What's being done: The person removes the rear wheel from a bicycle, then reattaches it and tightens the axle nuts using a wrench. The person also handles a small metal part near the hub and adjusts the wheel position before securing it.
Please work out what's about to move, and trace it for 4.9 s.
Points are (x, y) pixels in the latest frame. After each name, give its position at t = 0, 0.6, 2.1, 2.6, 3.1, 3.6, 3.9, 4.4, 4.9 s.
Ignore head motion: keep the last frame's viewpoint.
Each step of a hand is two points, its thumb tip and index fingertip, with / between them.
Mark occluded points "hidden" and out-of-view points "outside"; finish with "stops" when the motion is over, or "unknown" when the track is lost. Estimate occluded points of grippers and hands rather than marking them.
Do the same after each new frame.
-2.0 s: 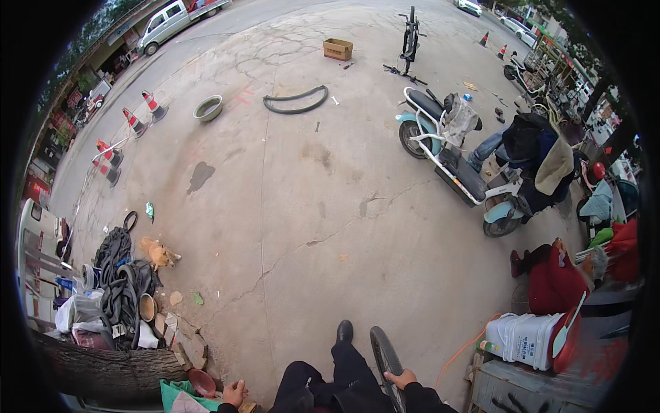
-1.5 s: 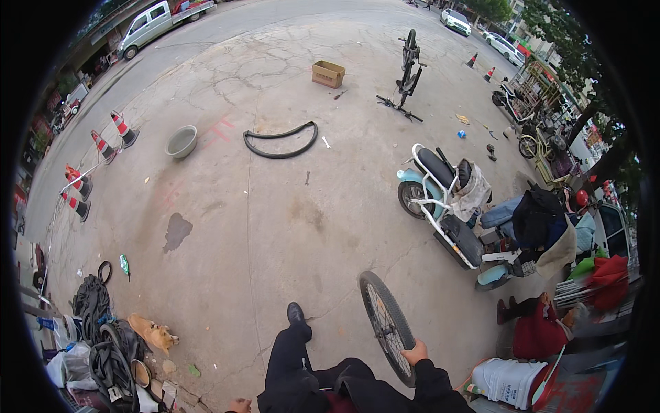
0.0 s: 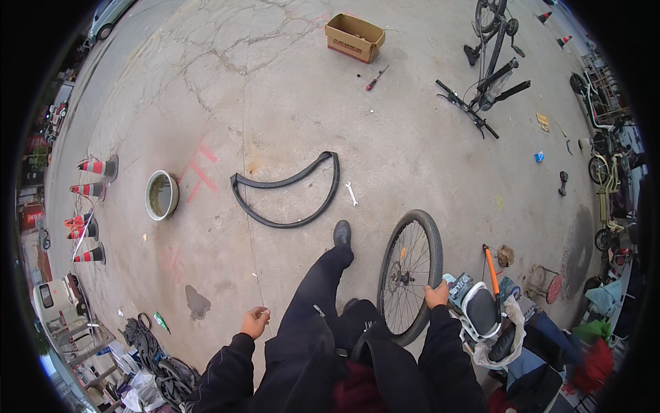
bicycle wheel with knobby tire: (408, 277) (500, 227) (519, 170) (536, 149) (538, 137) (546, 134) (548, 129) (549, 125) (549, 115)
left hand: (268, 311)/(267, 312) (265, 210)/(262, 216) (434, 93)/(427, 97) (475, 105)/(467, 108) (526, 140)/(519, 140) (560, 152)/(553, 144) (562, 148)/(558, 140) (569, 143)/(561, 135) (558, 134)/(555, 126)
right hand: (426, 286)/(436, 281) (511, 273)/(526, 269) (540, 171)/(547, 180) (543, 152)/(546, 159) (552, 135)/(552, 138) (560, 127)/(560, 129) (563, 123)/(562, 126) (567, 119)/(565, 122) (560, 93)/(558, 96)

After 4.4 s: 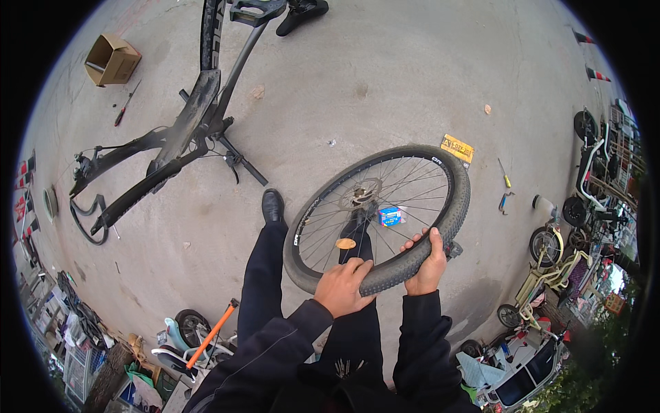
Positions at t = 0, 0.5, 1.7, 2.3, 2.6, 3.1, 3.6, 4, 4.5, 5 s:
bicycle wheel with knobby tire: (373, 212) (370, 195) (265, 106) (259, 111) stops
small clear plastic packet: (332, 142) (332, 142) (332, 142) (328, 146) (326, 147) (294, 178) (312, 163) (313, 152) hidden hidden
small black valve cap: hidden hidden hidden hidden hidden (307, 173) (316, 167) (320, 159) (317, 161) (321, 166)
left hand: (373, 294)/(368, 264) (319, 278)/(306, 263) (212, 174)/(171, 170) (185, 158)/(162, 156) (196, 161)/(169, 159) (312, 181)/(307, 169) (307, 169)/(313, 176) (313, 166)/(305, 154) (309, 164)/(309, 160) (317, 171)/(316, 166)
right hand: (437, 230)/(426, 232) (426, 167)/(408, 172) (337, 150)/(338, 147) (330, 148)/(332, 141) (329, 146)/(332, 141) (311, 172)/(309, 164) (323, 166)/(320, 158) (327, 158)/(327, 154) (325, 161)/(323, 152) (324, 165)/(323, 162)

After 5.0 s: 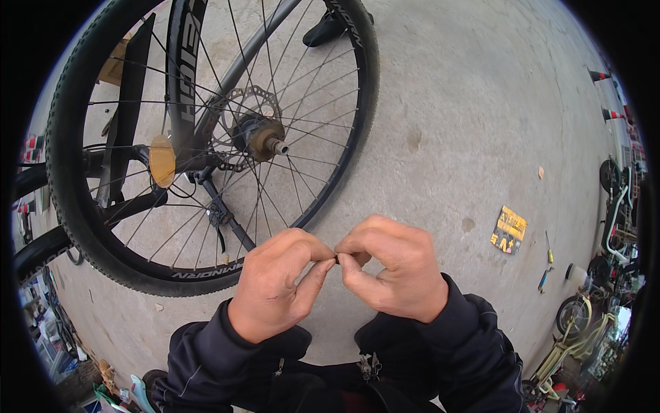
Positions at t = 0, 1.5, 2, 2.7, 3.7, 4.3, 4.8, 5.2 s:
bicycle wheel with knobby tire: (239, 134) (239, 134) (239, 134) (239, 134) (239, 137) (250, 140) (256, 146) (245, 148)
small black valve cap: (337, 258) (334, 260) (327, 251) (320, 242) (242, 254) hidden hidden hidden
left hand: (326, 267)/(327, 257) (340, 269)/(329, 252) (334, 252)/(331, 246) (228, 252)/(230, 243) (126, 242)/(112, 234) (138, 266)/(114, 253) (147, 282)/(121, 268) (152, 285)/(131, 272)
right hand: (345, 257)/(344, 251) (354, 249)/(353, 244) (351, 274)/(353, 254) (326, 248)/(323, 240) (246, 251)/(245, 249) (246, 259)/(258, 262) (244, 261)/(260, 262) (247, 268)/(266, 267)

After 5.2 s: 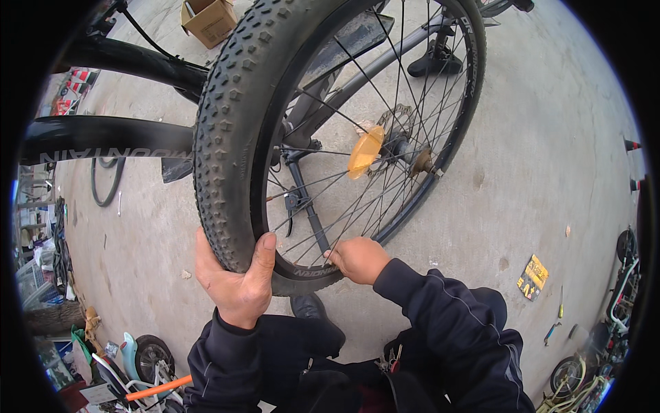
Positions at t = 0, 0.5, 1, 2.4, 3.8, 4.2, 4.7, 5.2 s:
bicycle wheel with knobby tire: (366, 145) (363, 145) (437, 160) (478, 189) (462, 170) (471, 183) (474, 194) (464, 174)
left hand: (267, 238)/(236, 217) (266, 250)/(237, 228) (300, 271)/(263, 233) (385, 285)/(355, 244) (343, 266)/(318, 221) (362, 269)/(338, 227) (369, 270)/(348, 227) (362, 264)/(332, 218)
right hand: (328, 255)/(343, 259) (332, 258)/(344, 262) (326, 247)/(333, 251) (334, 230)/(334, 227) (326, 232)/(333, 242) (338, 242)/(335, 240) (349, 250)/(342, 232) (338, 243)/(334, 242)

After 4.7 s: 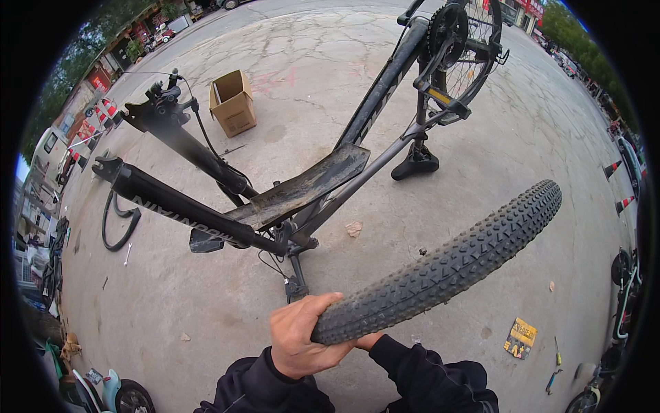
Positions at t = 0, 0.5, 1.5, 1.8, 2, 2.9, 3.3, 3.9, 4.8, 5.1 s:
bicycle wheel with knobby tire: (438, 274) (436, 262) (426, 251) (427, 250) (425, 248) (423, 249) (432, 278) (451, 259) (467, 291) outside
left hand: (353, 327)/(339, 295) (349, 323)/(328, 291) (332, 315)/(306, 283) (331, 315)/(304, 283) (328, 316)/(301, 283) (339, 319)/(313, 286) (346, 334)/(329, 302) (425, 395)/(422, 353) outside (86, 324)/(85, 326)
right hand: (339, 330)/(333, 315) (330, 324)/(327, 323) (326, 318)/(330, 334) (328, 317)/(330, 332) (327, 316)/(328, 332) (328, 320)/(329, 330) (342, 332)/(337, 323) (492, 324)/(484, 316) (496, 362)/(491, 354) unknown

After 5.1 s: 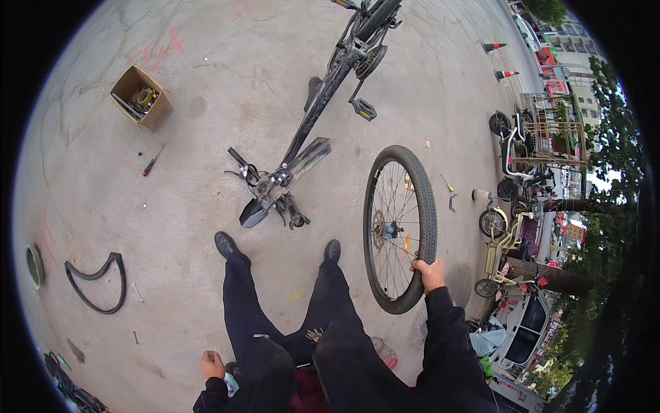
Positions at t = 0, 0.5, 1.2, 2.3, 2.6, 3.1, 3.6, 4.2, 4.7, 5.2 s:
bicycle wheel with knobby tire: (397, 229) (378, 323) (345, 401) outside (380, 385) (409, 371) (400, 339) (342, 312) (353, 312) (364, 298)
left hand: (218, 354)/(217, 357) (150, 296)/(145, 302) (128, 254)/(123, 258) (103, 229)/(98, 235) (103, 220)/(96, 225) (182, 248)/(174, 250) (292, 271)/(288, 248) (286, 267)/(292, 268) (288, 272)/(291, 264) (294, 268)/(295, 246)
right hand: (417, 262)/(416, 256) (408, 398)/(411, 378) outside outside outside outside outside outside outside outside

